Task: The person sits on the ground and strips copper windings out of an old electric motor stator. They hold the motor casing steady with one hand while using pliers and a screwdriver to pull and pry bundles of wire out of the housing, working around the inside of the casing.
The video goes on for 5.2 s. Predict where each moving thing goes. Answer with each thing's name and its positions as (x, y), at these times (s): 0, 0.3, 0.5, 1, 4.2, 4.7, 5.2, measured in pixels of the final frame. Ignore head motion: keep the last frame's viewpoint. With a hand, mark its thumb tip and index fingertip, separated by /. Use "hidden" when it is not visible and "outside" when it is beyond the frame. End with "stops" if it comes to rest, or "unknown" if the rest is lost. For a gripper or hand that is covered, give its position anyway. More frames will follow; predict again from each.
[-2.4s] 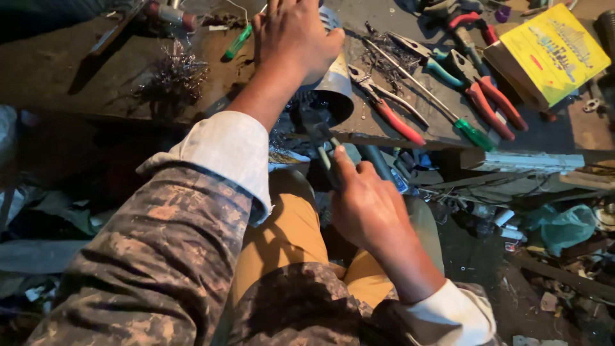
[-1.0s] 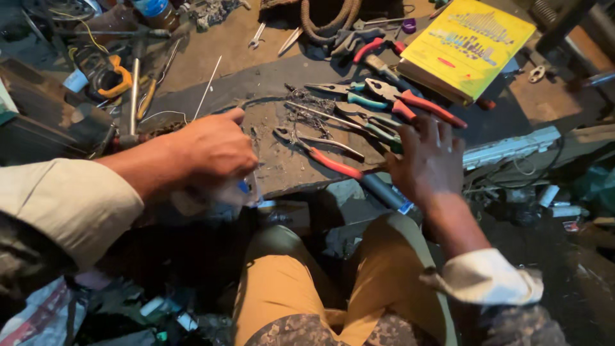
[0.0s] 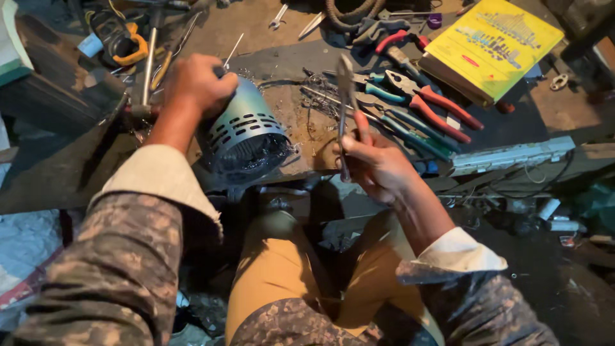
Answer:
slotted metal motor casing: (244, 129) (258, 137) (260, 138) (267, 139) hidden (240, 117) (240, 117)
pliers with one red and one bare handle: (350, 115) (351, 151) (314, 223) (290, 211) (292, 230) (312, 237) (307, 232)
small bundle of copper wire: hidden hidden hidden hidden (267, 197) (281, 199) (180, 161)
left hand: (235, 77)/(222, 72) (276, 87)/(256, 65) (275, 84)/(254, 71) (276, 83)/(257, 73) unknown
right hand: (349, 140)/(343, 140) (362, 211)/(340, 172) (341, 268)/(309, 238) (321, 245)/(283, 222) (301, 247)/(296, 217) (326, 263)/(324, 251) (332, 267)/(322, 241)

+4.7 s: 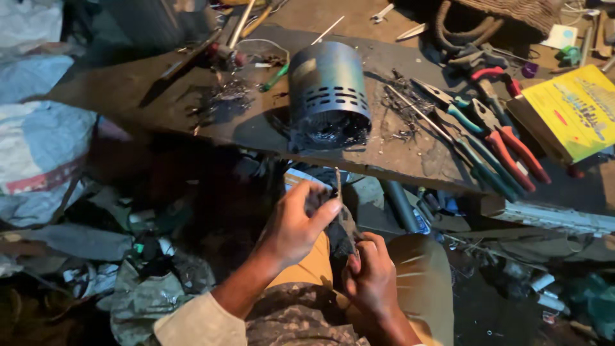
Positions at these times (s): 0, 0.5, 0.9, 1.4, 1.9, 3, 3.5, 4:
slotted metal motor casing: (329, 96) (329, 96) (329, 96) (329, 96) (337, 111) hidden (343, 110) (344, 108)
pliers with one red and one bare handle: (350, 231) (346, 223) (357, 223) (363, 223) (344, 231) (338, 198) (330, 182) (345, 189)
small bundle of copper wire: (338, 185) (255, 116) hidden hidden hidden hidden hidden hidden
left hand: (333, 204)/(326, 199) (270, 141)/(260, 137) (223, 95)/(219, 81) (219, 22)/outside (368, 64)/(349, 37) unknown
right hand: (354, 259)/(358, 247) (357, 264)/(358, 238) (362, 272)/(367, 237) (363, 268)/(363, 239) (341, 282)/(341, 264) (329, 208)/(328, 191) (323, 203)/(323, 188) (343, 230)/(341, 205)

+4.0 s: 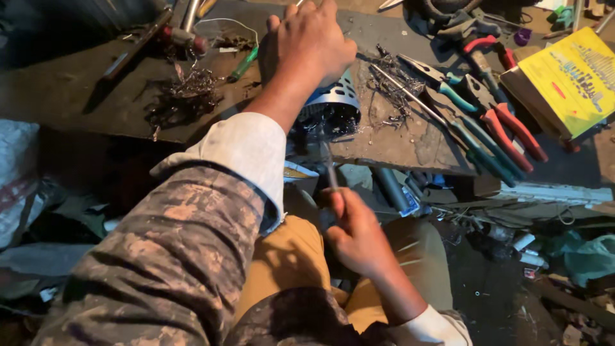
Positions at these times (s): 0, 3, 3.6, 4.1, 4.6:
pliers with one red and one bare handle: (332, 181) (344, 198) (410, 115) stops
red-handled combination pliers: (502, 120) (502, 120) (493, 111) (435, 167) (381, 218)
left hand: (348, 37)/(334, 3) (332, 46)/(324, 12) (332, 44)/(322, 22) (330, 39)/(322, 21) (321, 39)/(311, 10)
right hand: (336, 229)/(331, 201) (366, 232)/(344, 213) (481, 123)/(501, 117) (510, 132)/(522, 120) (370, 252)/(386, 233)

